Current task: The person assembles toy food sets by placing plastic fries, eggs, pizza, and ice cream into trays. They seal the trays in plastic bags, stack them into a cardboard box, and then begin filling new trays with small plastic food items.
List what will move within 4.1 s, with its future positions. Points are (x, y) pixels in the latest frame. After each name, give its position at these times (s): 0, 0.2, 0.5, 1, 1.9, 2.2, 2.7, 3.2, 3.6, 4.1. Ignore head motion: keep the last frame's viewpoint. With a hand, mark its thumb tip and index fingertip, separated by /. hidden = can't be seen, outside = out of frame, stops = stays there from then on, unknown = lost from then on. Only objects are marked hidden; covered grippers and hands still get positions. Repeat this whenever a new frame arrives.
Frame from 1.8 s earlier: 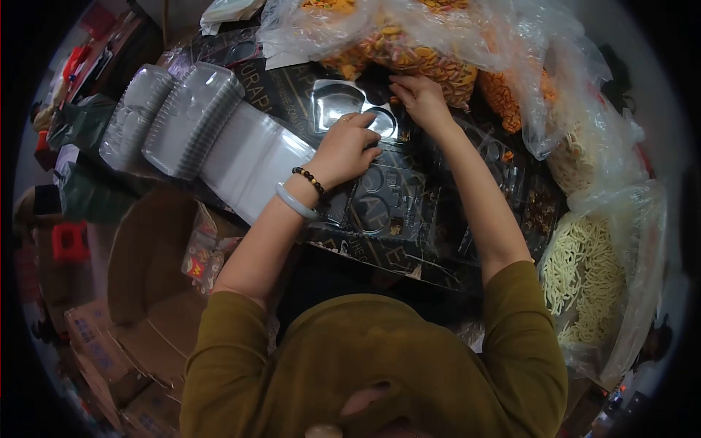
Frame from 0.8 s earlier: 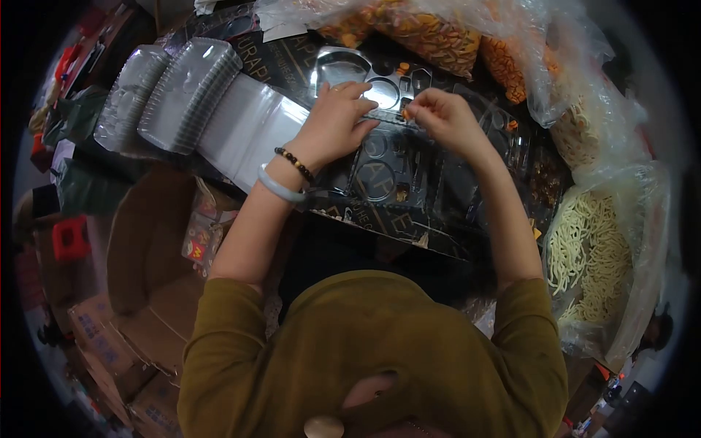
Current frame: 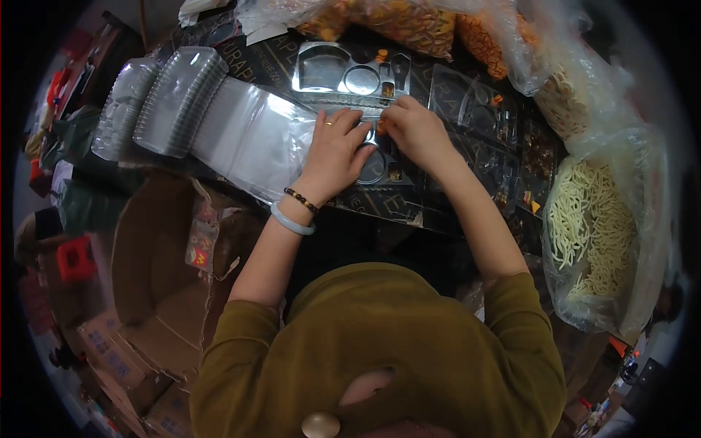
toy egg slice: hidden hidden hidden hidden hidden hidden hidden hidden (558, 107) (382, 52)
left hand: (369, 148)/(370, 128) (369, 149)/(370, 127) (388, 159)/(394, 135) (503, 189)/(509, 161) (405, 101)/(398, 76) outside (508, 141)/(519, 131) (510, 149)/(517, 140) (531, 108)/(533, 108) (381, 47)/(379, 45)
right hand: (388, 126)/(387, 120) (385, 128)/(385, 122) (495, 147)/(500, 148) (548, 179)/(547, 177) (498, 103)/(501, 97) (518, 111)/(521, 113) (574, 58)/(567, 59) (582, 63)/(583, 66) (557, 117)/(553, 115) (518, 144)/(496, 132)

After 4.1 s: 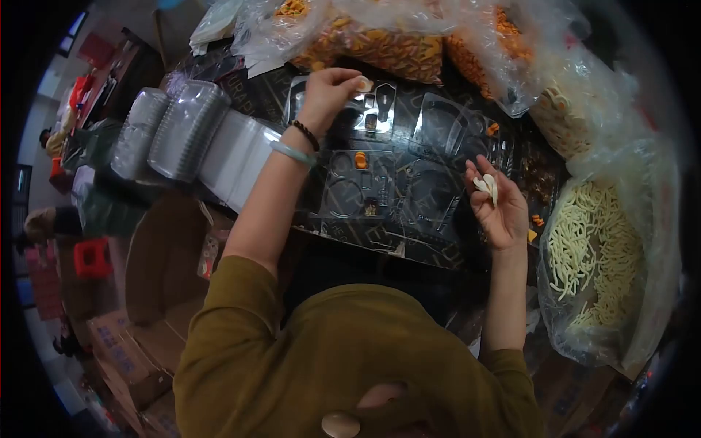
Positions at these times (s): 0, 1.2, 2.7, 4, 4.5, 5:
toy egg slice: (364, 84) (349, 89) stops
toy egg slice: hidden (381, 190) (359, 196) (342, 162) (341, 153) (341, 153)
toy egg slice: hidden hidden (364, 206) (330, 196) (373, 193) (513, 348)
left hand: (361, 79)/(361, 77) (375, 195)/(374, 184) (343, 201)/(351, 191) (326, 205)/(323, 179) (350, 198)/(343, 164) (353, 130)/(348, 94)
right hand: (502, 171)/(480, 159) (393, 198)/(388, 184) (372, 202)/(370, 193) (344, 152)/(338, 142) (376, 198)/(376, 194) (517, 354)/(519, 353)

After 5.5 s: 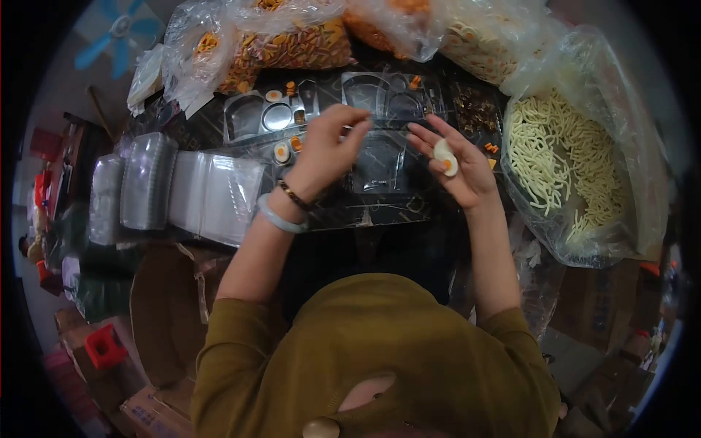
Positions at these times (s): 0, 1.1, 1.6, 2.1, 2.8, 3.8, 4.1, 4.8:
toy egg slice: (442, 150) (402, 110) (394, 74) (396, 87) (395, 78) stops
toy egg slice: (448, 164) hidden (473, 155) (465, 132) (411, 147) (398, 135) stops
left hand: (368, 128)/(368, 118) (419, 111)/(418, 106) (396, 72)/(398, 68) (404, 88)/(407, 80) (378, 200)/(375, 179) (286, 112)/(277, 103) (282, 99)/(276, 89) (268, 113)/(271, 109)
right hand: (449, 134)/(428, 118) (429, 116)/(417, 115) (475, 147)/(464, 127) (474, 123)/(460, 114) (417, 142)/(415, 133) (404, 106)/(405, 86) outside outside

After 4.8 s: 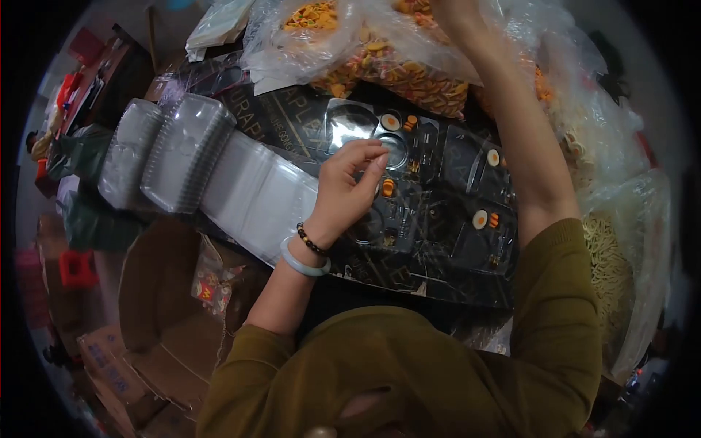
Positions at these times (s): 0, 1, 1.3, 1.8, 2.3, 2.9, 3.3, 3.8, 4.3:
yellow and red toy food: hidden (406, 166) (416, 133) (413, 134) stops
yellow and red toy food: hidden (454, 157) (473, 171) (525, 207) (507, 171) (518, 181) stops
yellow and red toy food: hidden hidden hidden hidden (429, 170) (474, 223) (517, 246) (498, 244) (507, 267)
yellow and red toy food: hidden hidden hidden hidden (403, 171) (432, 212) (452, 242) (385, 227) (419, 238)
left hand: (384, 159)/(385, 153) (401, 153)/(401, 147) (415, 133)/(413, 125) (409, 133)/(405, 131) (419, 151)/(423, 147) (464, 195)/(460, 194) (460, 230)/(468, 220) (377, 230)/(381, 218) (413, 241)/(412, 233)
right hand: (426, 1)/outside (444, 160)/(437, 157) (480, 172)/(469, 167) (532, 212)/(530, 202) (511, 174)/(515, 171) (484, 223)/(487, 211) (518, 242)/(515, 243) (500, 240)/(500, 242) (441, 251)/(440, 237)

